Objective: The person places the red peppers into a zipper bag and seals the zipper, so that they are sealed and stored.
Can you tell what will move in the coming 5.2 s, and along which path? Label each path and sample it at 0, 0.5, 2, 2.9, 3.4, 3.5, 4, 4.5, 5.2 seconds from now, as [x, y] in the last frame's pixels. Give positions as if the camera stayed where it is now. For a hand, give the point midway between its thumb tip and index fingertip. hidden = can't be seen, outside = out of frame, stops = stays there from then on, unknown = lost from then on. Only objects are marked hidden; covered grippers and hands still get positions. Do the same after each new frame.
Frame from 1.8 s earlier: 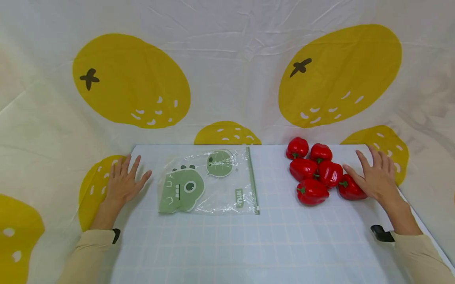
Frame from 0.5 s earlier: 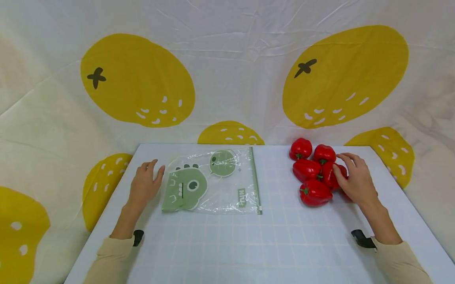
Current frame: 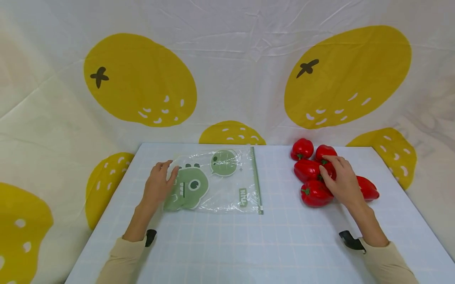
clear zipper bag with green dinosaur print: [214, 181] [214, 181] [214, 181] [214, 181] [212, 180] [211, 180] [207, 180] [204, 180] [199, 179]
left hand: [172, 166] [191, 167] [239, 170] [257, 182] [254, 186] [252, 187] [246, 187] [242, 187] [235, 184]
right hand: [323, 166] [306, 167] [267, 176] [267, 177] [267, 178] [267, 178] [262, 179] [251, 180] [241, 184]

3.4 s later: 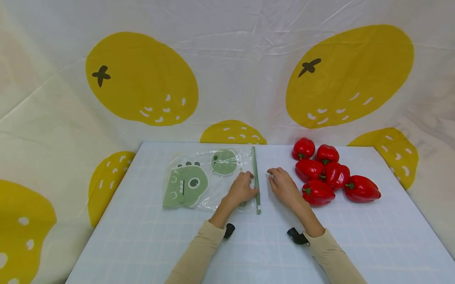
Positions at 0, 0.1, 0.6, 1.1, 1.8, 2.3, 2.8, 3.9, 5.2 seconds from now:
clear zipper bag with green dinosaur print: [213, 179] [212, 179] [208, 179] [206, 179] [200, 178] stops
left hand: [255, 185] [253, 187] [247, 187] [243, 186] [236, 184] [226, 179] [223, 172] [228, 174] [229, 175]
right hand: [268, 177] [268, 178] [263, 178] [252, 180] [242, 183] [243, 182] [245, 181] [248, 178] [286, 182]

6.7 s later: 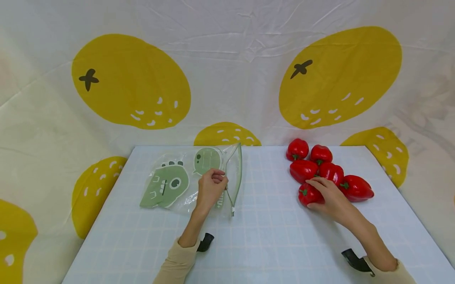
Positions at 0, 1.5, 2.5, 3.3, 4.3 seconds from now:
red bell pepper: [312, 194] [272, 170] [243, 167] [239, 173] [230, 173]
right hand: [308, 197] [278, 165] [248, 161] [243, 167] [234, 171]

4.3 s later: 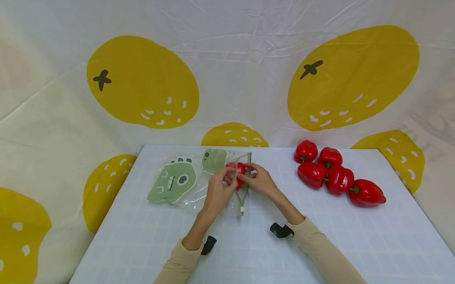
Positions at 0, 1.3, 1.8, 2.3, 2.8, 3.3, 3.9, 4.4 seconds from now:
red bell pepper: [236, 174] [221, 166] stops
right hand: [241, 172] [232, 172] [235, 172] [246, 169] [264, 164] [283, 164] [302, 169] [309, 175]

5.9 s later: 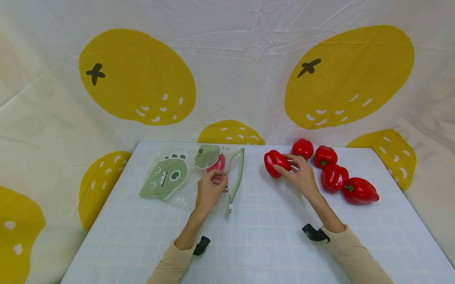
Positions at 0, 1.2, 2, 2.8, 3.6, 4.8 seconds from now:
red bell pepper: [277, 164] [242, 168] [233, 167] [222, 165] [218, 164] [218, 163]
right hand: [280, 162] [245, 164] [239, 165] [232, 168] [227, 168] [257, 156]

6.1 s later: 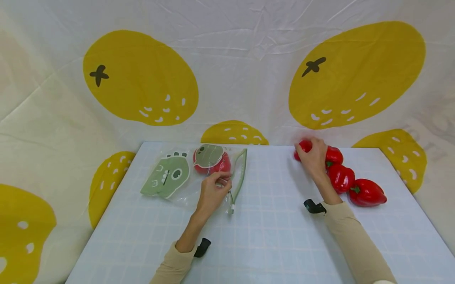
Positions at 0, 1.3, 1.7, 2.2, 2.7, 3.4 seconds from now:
red bell pepper: [305, 150] [306, 152] [305, 155] [300, 156] [293, 159] [276, 162]
right hand: [302, 144] [303, 152] [304, 153] [303, 153] [297, 156] [280, 160]

